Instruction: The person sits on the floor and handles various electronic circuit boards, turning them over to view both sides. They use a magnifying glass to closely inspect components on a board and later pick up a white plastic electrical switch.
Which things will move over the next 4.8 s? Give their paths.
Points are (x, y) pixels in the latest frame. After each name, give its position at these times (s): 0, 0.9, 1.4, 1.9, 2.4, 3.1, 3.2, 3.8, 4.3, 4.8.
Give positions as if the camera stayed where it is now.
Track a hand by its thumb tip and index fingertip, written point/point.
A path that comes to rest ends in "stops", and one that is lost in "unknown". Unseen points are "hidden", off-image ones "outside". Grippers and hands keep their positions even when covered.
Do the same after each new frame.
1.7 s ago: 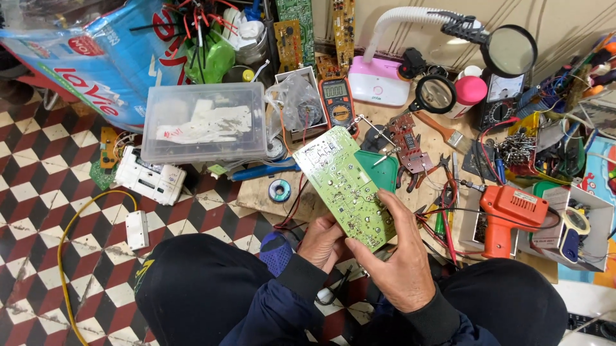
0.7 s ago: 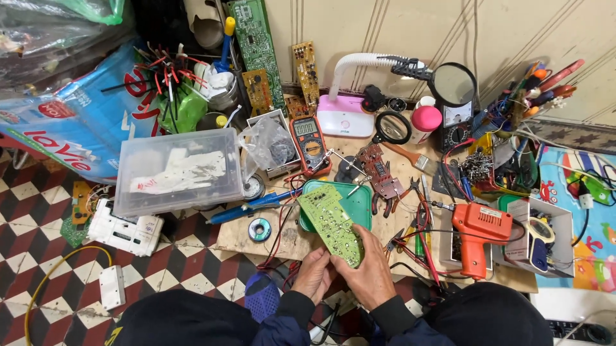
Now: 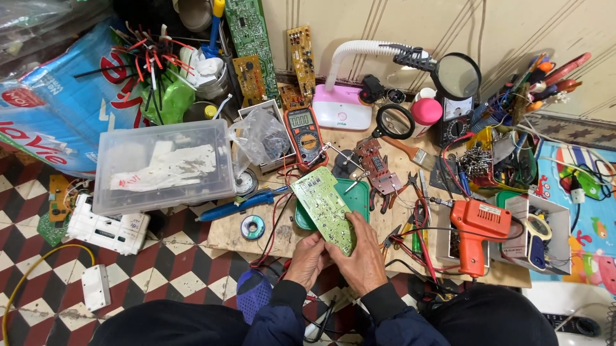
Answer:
left hand: (330, 236)/(335, 227) (309, 231)/(315, 230) (309, 219)/(304, 215) (322, 225)/(307, 208) (297, 188)/(293, 161) (314, 215)/(316, 189) (312, 214)/(313, 187) (309, 215)/(307, 188) (314, 221)/(317, 189) (328, 256)/(329, 221)
right hand: (329, 244)/(348, 213) (325, 236)/(344, 206) (366, 226)/(376, 214) (370, 225)/(372, 218) (372, 211)/(367, 206) (368, 203)/(370, 205) (366, 203)/(370, 204) (370, 205)/(371, 205) (376, 207)/(372, 205) (476, 200)/(469, 189)

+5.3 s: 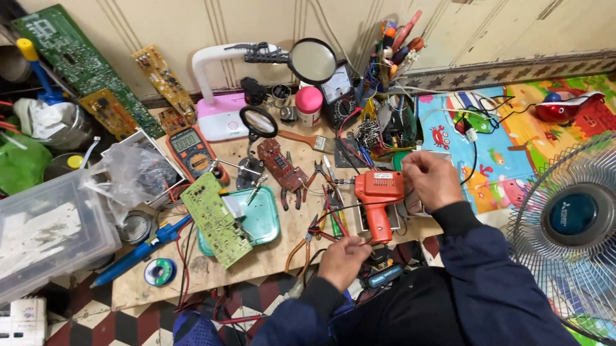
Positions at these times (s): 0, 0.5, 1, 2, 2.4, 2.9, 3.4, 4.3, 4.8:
orange soldering gun: (377, 194) (379, 193) (388, 224) (380, 224) (381, 227) hidden hidden hidden hidden
left hand: (371, 248)/(363, 245) (393, 230)/(391, 233) (398, 271)/(394, 269) (390, 264)/(391, 265) (373, 277)/(360, 267) (134, 221)/(128, 179) (93, 212)/(92, 182) (175, 235)/(174, 202) (256, 284)/(256, 297)
right hand: (407, 166)/(403, 170) (384, 161)/(378, 157) (382, 169)/(377, 171) (388, 174)/(384, 173) (362, 177)/(360, 173) (271, 204)/(271, 201) (274, 199)/(270, 194) (261, 194)/(263, 191) (264, 196)/(270, 194)

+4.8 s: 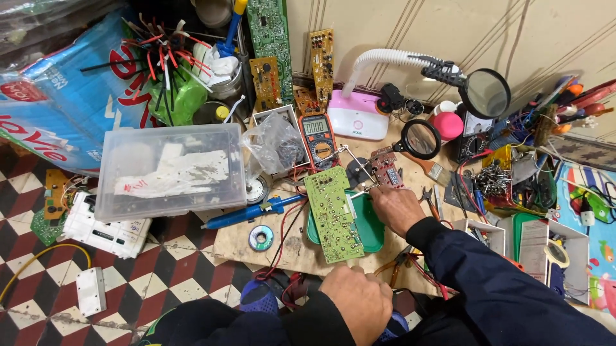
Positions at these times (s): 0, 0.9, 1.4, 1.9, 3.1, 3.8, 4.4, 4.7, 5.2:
clear plastic parts box with hinged lid: (170, 170) (170, 170) (170, 170) (170, 170) (170, 170) (170, 170) (170, 170) (187, 167) (186, 165)
left hand: (387, 292)/(372, 301) (390, 311)/(381, 307) (376, 305)/(372, 312) (396, 308)/(393, 307) (364, 283)/(364, 276) (409, 319)/(402, 305) (263, 299)/(266, 290) (190, 265)/(195, 263) (208, 233)/(210, 230)
right hand: (374, 201)/(380, 201) (378, 207)/(375, 202) (375, 209)/(371, 202) (371, 209)/(375, 204) (379, 211)/(387, 214) (387, 296)/(395, 305) (327, 277)/(308, 266) (244, 203)/(249, 191) (250, 179)/(256, 176)

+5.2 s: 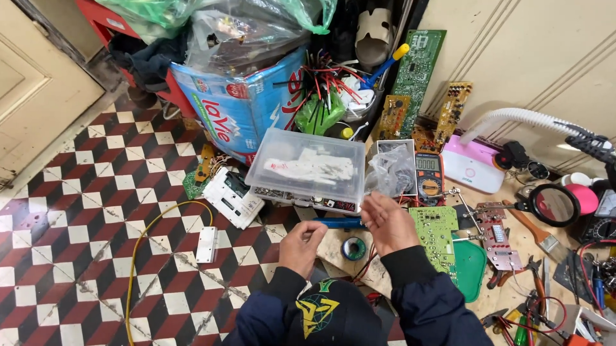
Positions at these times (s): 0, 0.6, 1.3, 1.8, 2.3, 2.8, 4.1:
small white plastic case: hidden (301, 168) (309, 171) (308, 245) (433, 287) outside (491, 344)
left hand: (324, 228)/(324, 227) (344, 194)/(340, 191) (311, 182)/(299, 172) (314, 261)/(298, 235) (429, 308)/(427, 268) outside (480, 330)/(473, 314)
right hand: (374, 194)/(373, 193) (393, 157)/(383, 153) (391, 161)/(382, 157) (410, 251)/(400, 238) outside outside outside/(498, 340)

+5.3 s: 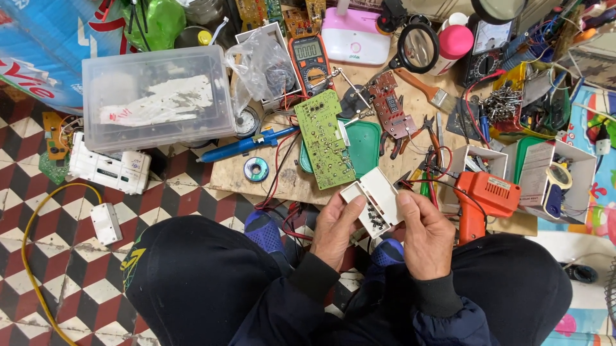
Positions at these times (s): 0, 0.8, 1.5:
small white plastic case: (373, 202) (329, 199) (325, 193)
left hand: (363, 199)/(365, 183) (316, 186)/(303, 187) (307, 181)/(301, 182)
right hand: (404, 198)/(397, 192) (381, 148)/(379, 146) (368, 137)/(370, 134)

